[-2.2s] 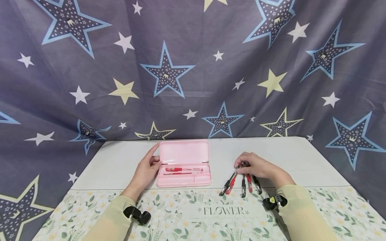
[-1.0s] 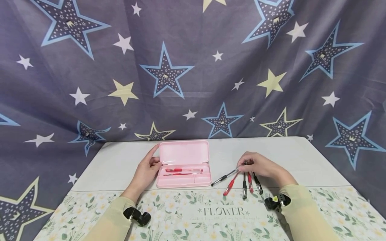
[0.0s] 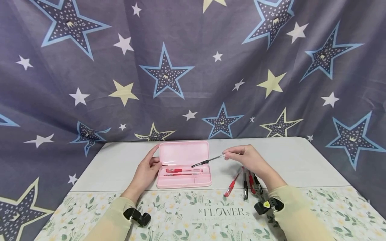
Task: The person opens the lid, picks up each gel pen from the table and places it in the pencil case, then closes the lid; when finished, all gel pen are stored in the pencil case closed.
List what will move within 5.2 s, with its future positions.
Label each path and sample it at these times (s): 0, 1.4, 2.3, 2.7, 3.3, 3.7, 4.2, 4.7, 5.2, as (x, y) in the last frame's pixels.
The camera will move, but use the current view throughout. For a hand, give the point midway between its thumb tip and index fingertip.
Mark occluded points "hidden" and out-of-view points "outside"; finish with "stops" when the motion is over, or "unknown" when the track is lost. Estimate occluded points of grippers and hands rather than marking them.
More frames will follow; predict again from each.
black gel pen: (208, 161) (182, 167) (183, 172) stops
right hand: (220, 153) (194, 163) (195, 165) (199, 162) (213, 160) (223, 157) (229, 160) (234, 162) (235, 166)

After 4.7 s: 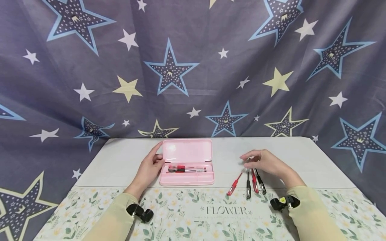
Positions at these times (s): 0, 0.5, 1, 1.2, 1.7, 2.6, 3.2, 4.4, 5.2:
right hand: (238, 161) (238, 165) (238, 166) (238, 168) (239, 170) (239, 171) (240, 168) (252, 164) (259, 163)

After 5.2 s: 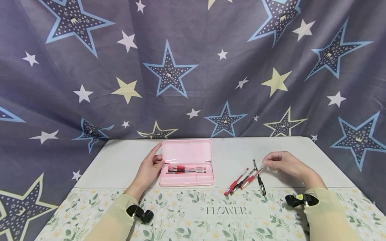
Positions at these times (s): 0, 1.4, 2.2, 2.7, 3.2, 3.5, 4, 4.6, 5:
red gel pen: (253, 177) (225, 153) (197, 157) (187, 161) (186, 165) stops
right hand: (258, 163) (239, 148) (213, 151) (202, 157) (200, 161) (200, 164) (201, 166) (202, 164) (207, 160)

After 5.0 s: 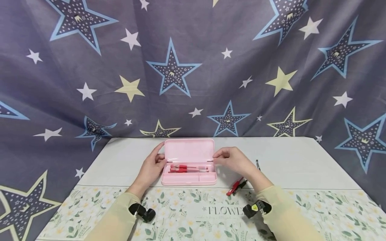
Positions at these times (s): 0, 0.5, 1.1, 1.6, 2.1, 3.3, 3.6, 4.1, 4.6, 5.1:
black gel pen: (258, 166) (258, 166) (258, 166) (258, 166) (258, 166) (264, 180) (265, 180) (266, 180) (266, 178) (266, 176)
right hand: (210, 159) (223, 155) (239, 154) (248, 153) (251, 156) (254, 164) (257, 166) (264, 168) (269, 171) (274, 169)

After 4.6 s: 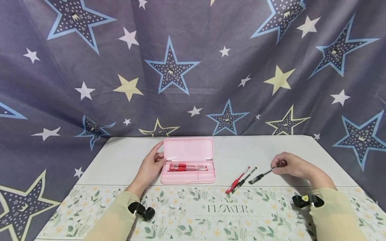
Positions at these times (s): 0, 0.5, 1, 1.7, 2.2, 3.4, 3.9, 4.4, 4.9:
black gel pen: (264, 174) (262, 172) (259, 169) (244, 164) (230, 159) (195, 154) (188, 157) (188, 161) (187, 163)
right hand: (268, 169) (272, 167) (268, 159) (254, 152) (243, 151) (209, 148) (203, 153) (200, 158) (199, 161)

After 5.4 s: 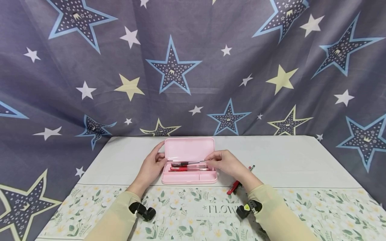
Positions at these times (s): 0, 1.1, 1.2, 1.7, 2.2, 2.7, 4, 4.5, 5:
black gel pen: (238, 188) (238, 188) (238, 188) (238, 188) (238, 188) (238, 188) (238, 188) (243, 178) (243, 180)
right hand: (202, 162) (218, 153) (221, 152) (233, 152) (240, 154) (244, 156) (248, 165) (248, 167) (249, 171)

